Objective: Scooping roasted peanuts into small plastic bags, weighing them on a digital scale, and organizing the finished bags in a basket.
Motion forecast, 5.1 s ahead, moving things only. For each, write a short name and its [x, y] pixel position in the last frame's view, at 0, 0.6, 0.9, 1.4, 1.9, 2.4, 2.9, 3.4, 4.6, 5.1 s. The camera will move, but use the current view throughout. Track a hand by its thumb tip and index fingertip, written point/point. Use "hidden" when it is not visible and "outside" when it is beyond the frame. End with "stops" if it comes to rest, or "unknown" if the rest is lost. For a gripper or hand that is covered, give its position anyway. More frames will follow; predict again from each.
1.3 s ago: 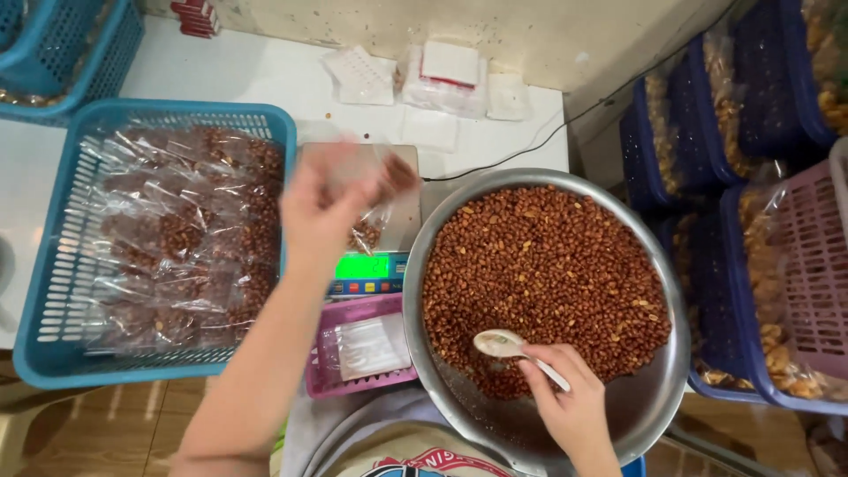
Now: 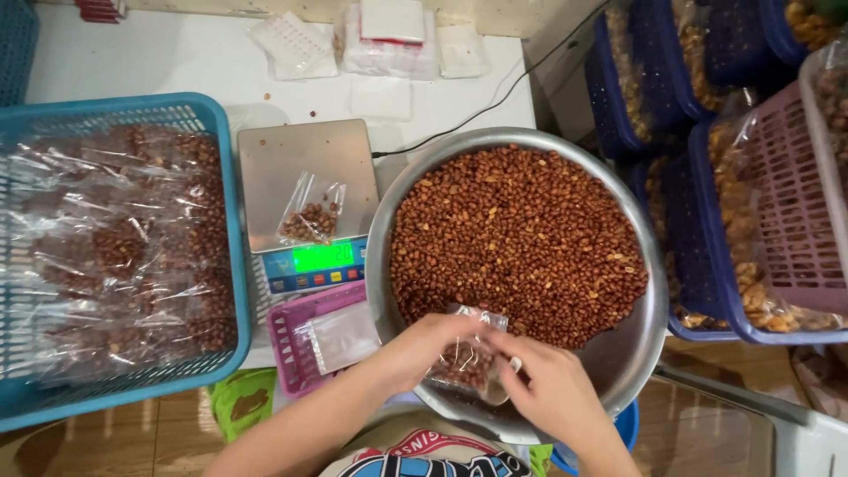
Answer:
white plastic spoon: [504, 382] [509, 357] [497, 365] [502, 358] [497, 373] [495, 384] [506, 378] [524, 360] hidden hidden
small clear bag of peanuts: [468, 352] [315, 198] [313, 202] [313, 202] [313, 202] [313, 202] [313, 202] [313, 202] [30, 262] hidden
small clear bag of peanuts: [313, 213] [313, 213] [258, 126] [457, 295] [472, 320] [476, 339] [470, 352] [316, 186] [305, 211] [305, 211]
left hand: [481, 323]/[498, 341] [320, 199]/[328, 202] [276, 153]/[272, 131] [461, 297]/[456, 270] [469, 344]/[477, 291] [463, 356]/[484, 308] [479, 320]/[495, 337] [320, 190]/[334, 197] [150, 250]/[131, 235] [366, 327]/[367, 307]
right hand: [508, 359]/[489, 326] [517, 346]/[513, 302] [504, 351]/[499, 310] [507, 348]/[500, 310] [502, 360]/[480, 336] [499, 371]/[476, 352] [509, 369]/[488, 328] [532, 352]/[529, 310] unknown

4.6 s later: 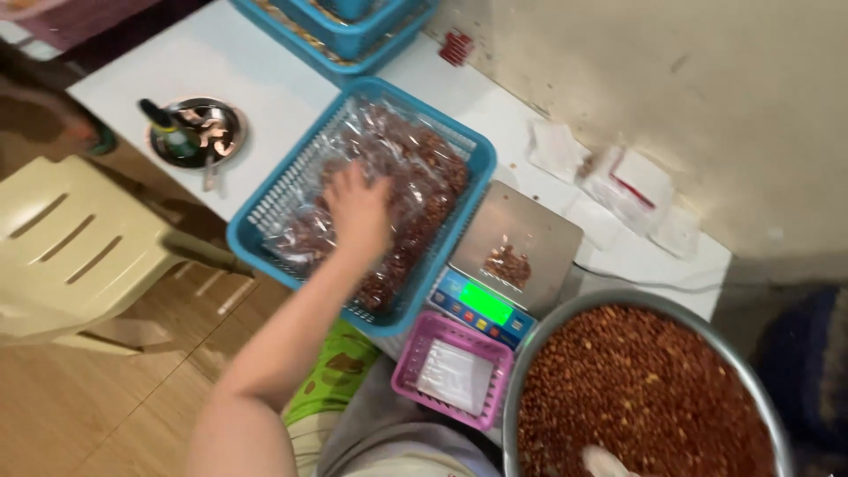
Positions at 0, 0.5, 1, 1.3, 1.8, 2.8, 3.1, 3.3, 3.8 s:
white plastic spoon: hidden hidden hidden [602, 418] [626, 467] outside outside outside outside
small clear bag of peanuts: [507, 261] [507, 261] [507, 261] [507, 261] [507, 261] [507, 261] [511, 243] [453, 202] [402, 205]
small clear bag of peanuts: hidden hidden hidden hidden [534, 381] [554, 304] [513, 272] stops
left hand: [394, 213]/[394, 196] [475, 381]/[485, 365] [476, 370]/[487, 356] [467, 374]/[480, 369] [521, 366]/[515, 373] [565, 304]/[566, 319] [514, 230]/[511, 218] [449, 210]/[449, 197] [411, 218]/[404, 210]

